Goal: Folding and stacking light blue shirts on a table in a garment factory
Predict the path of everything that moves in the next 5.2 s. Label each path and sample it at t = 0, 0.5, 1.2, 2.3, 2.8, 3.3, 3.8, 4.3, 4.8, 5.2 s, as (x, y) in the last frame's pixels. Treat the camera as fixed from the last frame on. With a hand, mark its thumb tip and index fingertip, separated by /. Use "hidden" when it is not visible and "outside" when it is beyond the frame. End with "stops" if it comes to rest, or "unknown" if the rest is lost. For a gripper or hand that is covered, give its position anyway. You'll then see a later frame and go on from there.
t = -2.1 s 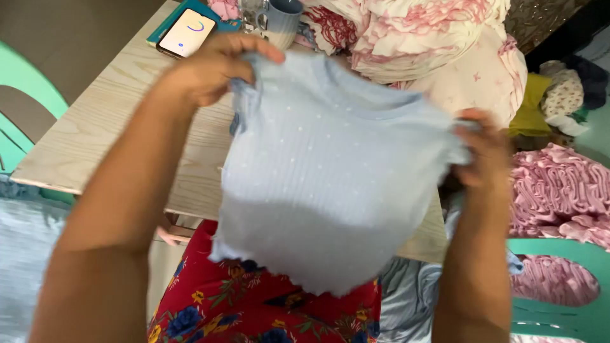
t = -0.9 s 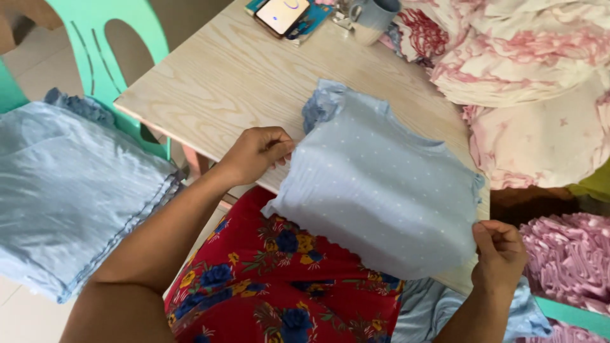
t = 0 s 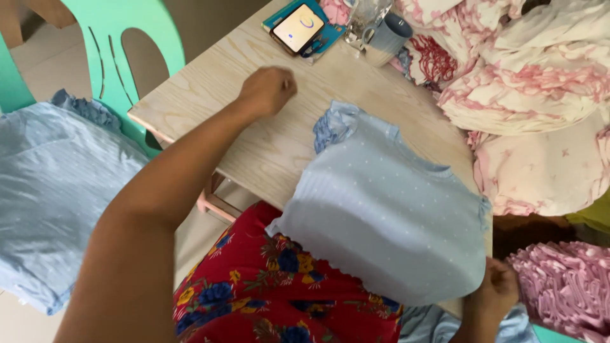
dark blue thread snips: (314, 46) (318, 41) (376, 196) (324, 187) (322, 187) (322, 186) (325, 183) (276, 166) hidden hidden
left hand: (289, 89)/(289, 95) (305, 65)/(309, 58) (342, 225)/(352, 207) (296, 171)/(294, 172) (293, 171)/(290, 172) (293, 172)/(289, 173) (288, 189)/(288, 190) (277, 159)/(305, 164) (327, 48)/(320, 35) (319, 61)/(317, 56)
right hand: (480, 259)/(483, 261) (482, 262)/(486, 261) (400, 217)/(381, 172) (325, 197)/(330, 175) (320, 196)/(326, 174) (322, 194)/(328, 176) (322, 191)/(329, 171) (288, 229)/(303, 183) (509, 300)/(512, 300) (490, 296)/(466, 292)

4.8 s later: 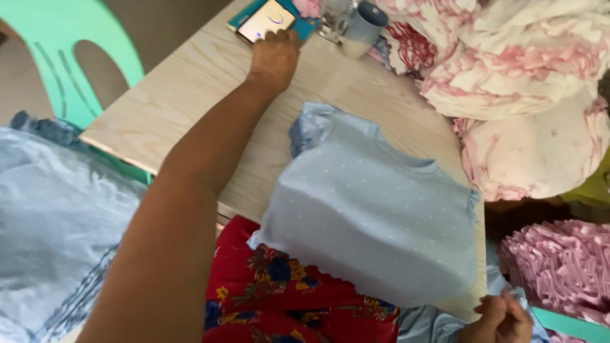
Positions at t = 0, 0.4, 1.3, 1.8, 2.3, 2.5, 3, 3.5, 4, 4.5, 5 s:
light blue dotted shirt: (374, 210) (374, 210) (403, 246) (432, 260) stops
left hand: (298, 51)/(289, 38) (291, 64)/(290, 59) (257, 226)/(263, 227) (242, 251)/(261, 235) outside outside outside outside outside outside outside
right hand: (501, 298)/(504, 298) (482, 294)/(458, 291) (440, 328)/(446, 312) outside outside outside outside outside outside outside outside

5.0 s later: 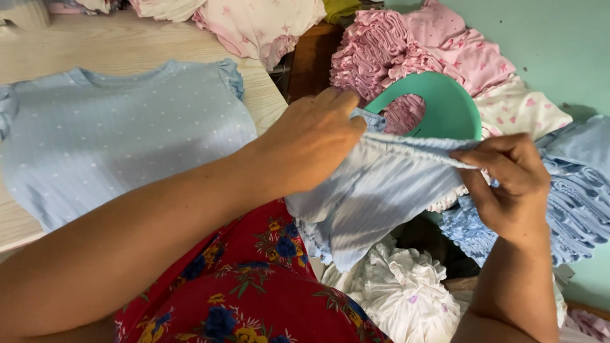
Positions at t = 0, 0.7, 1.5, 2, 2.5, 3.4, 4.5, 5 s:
light blue dotted pants: (372, 191) (343, 199) (345, 160) (328, 173) (449, 99) (352, 149) (110, 277) (173, 266)
left hand: (323, 133)/(338, 142) (399, 172)/(370, 159) (290, 99)/(381, 62) (235, 148)/(295, 129) (365, 142)/(422, 133) (316, 108)/(333, 107) outside (61, 300)/(52, 290)
right hand: (463, 162)/(459, 154) (342, 212)/(344, 204) (386, 233)/(372, 211) (406, 169)/(407, 164) (519, 139)/(512, 123) (404, 171)/(404, 161) (147, 228)/(134, 224) (288, 211)/(293, 211)

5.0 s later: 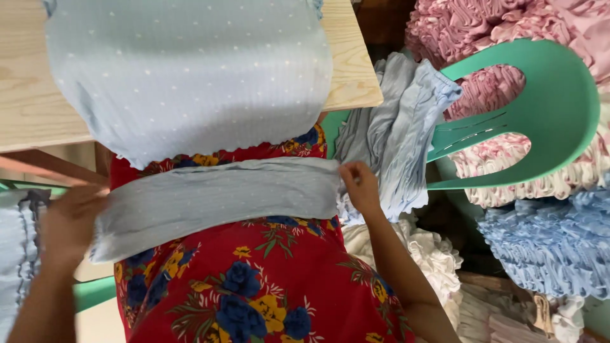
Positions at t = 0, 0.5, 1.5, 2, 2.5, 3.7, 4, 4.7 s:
light blue dotted pants: (217, 198) (205, 192) (215, 190) (213, 193) (214, 193) (211, 193) (215, 194) (209, 196)
left hand: (108, 202)/(100, 190) (325, 177)/(319, 176) (337, 186)/(331, 187) (331, 203)/(327, 204) (317, 194)/(313, 194) (320, 190)/(317, 192) (333, 175)/(327, 181) (331, 173)/(330, 173)
right hand: (338, 169)/(342, 170) (329, 183)/(336, 184) (340, 192)/(340, 187) (334, 171)/(341, 166) (331, 191)/(330, 192) (328, 183)/(328, 167) (338, 164)/(336, 160) (342, 162)/(348, 145)

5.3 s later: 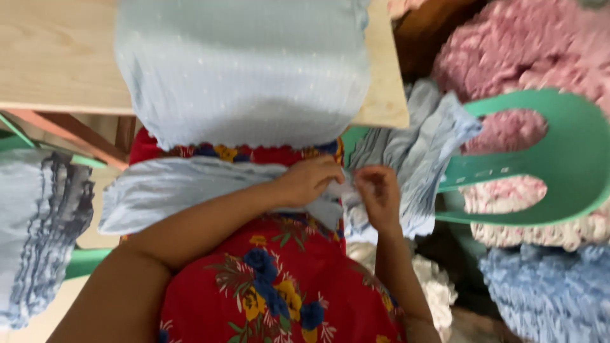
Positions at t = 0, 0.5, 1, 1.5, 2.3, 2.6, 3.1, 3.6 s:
light blue dotted pants: (214, 183) (224, 183) (221, 182) (254, 190) (234, 148) (183, 131) (150, 157) (252, 182)
left hand: (333, 177)/(339, 184) (343, 178)/(352, 172) (345, 176)/(360, 167) (270, 179)/(282, 169) (66, 168)/(80, 147) (3, 170)/outside outside (105, 173)/(99, 170)
right hand: (356, 184)/(364, 176) (342, 211)/(345, 203) (350, 174)/(361, 156) (367, 160)/(370, 159) (386, 135)/(384, 123) (359, 68)/(362, 66) (360, 25)/(372, 28) (372, 145)/(382, 143)

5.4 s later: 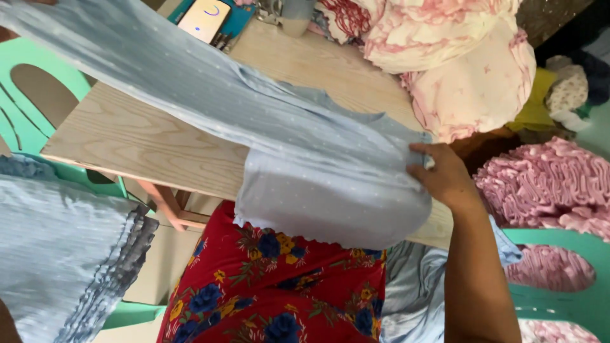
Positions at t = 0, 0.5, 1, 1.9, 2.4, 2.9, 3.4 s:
light blue dotted shirt: (335, 176) (335, 176) (335, 176) (335, 176) (335, 176) (338, 202) (349, 202)
light blue dotted pants: (224, 95) (202, 79) (271, 115) (356, 156) stops
right hand: (410, 165)/(414, 145) (271, 126)/(261, 101) (283, 119)/(294, 72) (410, 169)/(412, 149) (415, 224)/(423, 221) (388, 286)/(389, 287) (524, 233)/(503, 223)

